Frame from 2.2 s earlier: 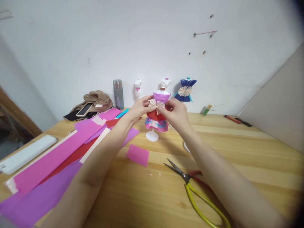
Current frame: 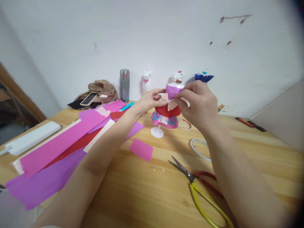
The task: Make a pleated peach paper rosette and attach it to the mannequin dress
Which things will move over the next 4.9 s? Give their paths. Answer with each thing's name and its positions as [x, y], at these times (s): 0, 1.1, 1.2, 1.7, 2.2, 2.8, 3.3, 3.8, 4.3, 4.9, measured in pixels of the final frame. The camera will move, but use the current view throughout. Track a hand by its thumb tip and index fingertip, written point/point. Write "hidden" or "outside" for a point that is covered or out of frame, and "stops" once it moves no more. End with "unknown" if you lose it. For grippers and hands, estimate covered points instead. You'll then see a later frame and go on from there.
right hand: [177, 97]/[174, 101] [183, 97]/[183, 100] [183, 99]/[177, 98] [182, 97]/[183, 103] [168, 108]/[176, 112] [177, 100]/[180, 106] [175, 100]/[182, 108] [168, 102]/[169, 100] [170, 101]/[170, 102] [175, 95]/[173, 100]

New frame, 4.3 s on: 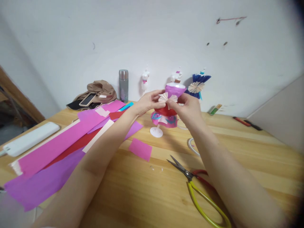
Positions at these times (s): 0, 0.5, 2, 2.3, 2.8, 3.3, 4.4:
left hand: [166, 105]/[170, 92] [166, 104]/[170, 92] [138, 29]/[153, 65] [146, 33]/[154, 66] [150, 98]/[152, 93] [160, 111]/[165, 100] [163, 112]/[171, 100]
right hand: [168, 101]/[168, 102] [173, 95]/[171, 100] [183, 122]/[186, 119] [182, 123]/[186, 120] [186, 120]/[189, 124] [181, 121]/[180, 121] [182, 124]/[184, 122]

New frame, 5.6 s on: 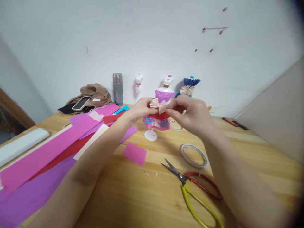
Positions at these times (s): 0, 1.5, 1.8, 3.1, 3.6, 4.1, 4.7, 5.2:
right hand: [166, 110]/[169, 113] [165, 106]/[165, 109] [165, 106]/[166, 109] [164, 104]/[165, 113] [166, 104]/[163, 111] [163, 107]/[160, 111] [174, 101]/[169, 104] [171, 101]/[175, 110]

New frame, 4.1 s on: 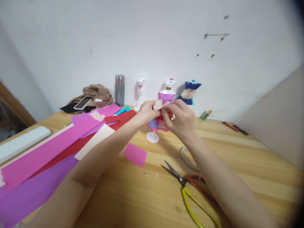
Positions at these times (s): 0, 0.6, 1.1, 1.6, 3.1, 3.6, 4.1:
left hand: [162, 113]/[162, 111] [163, 114]/[164, 110] [164, 115]/[165, 111] [164, 119]/[167, 111] [166, 108]/[162, 109] [167, 108]/[161, 109] unknown
right hand: [165, 109]/[162, 113] [176, 104]/[171, 107] [173, 104]/[176, 113] [173, 107]/[175, 113] [169, 105]/[174, 114] [168, 111]/[170, 113] [171, 108]/[173, 110]

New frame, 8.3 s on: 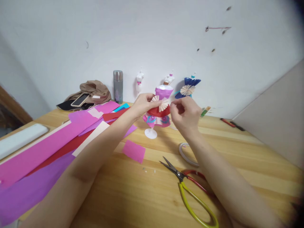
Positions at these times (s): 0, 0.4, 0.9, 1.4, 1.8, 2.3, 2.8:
right hand: [172, 105]/[172, 109] [175, 98]/[171, 102] [170, 101]/[167, 98] [160, 108]/[161, 107] [162, 107]/[162, 107] [173, 100]/[166, 102] [163, 90]/[165, 89]

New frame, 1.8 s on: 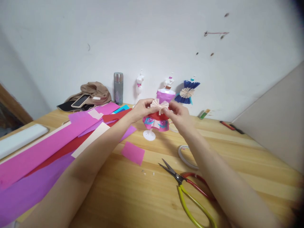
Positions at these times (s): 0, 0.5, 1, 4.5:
mannequin in purple and red paper dress: [157, 115] [158, 114] [157, 114] [169, 94]
pleated peach paper rosette: [159, 106] [159, 106] [158, 107] [170, 89]
bare white mini mannequin: [169, 83] [169, 83] [169, 83] [148, 90]
right hand: [162, 109]/[162, 110] [172, 102]/[165, 104] [163, 92]/[164, 91] [161, 106]/[155, 103]

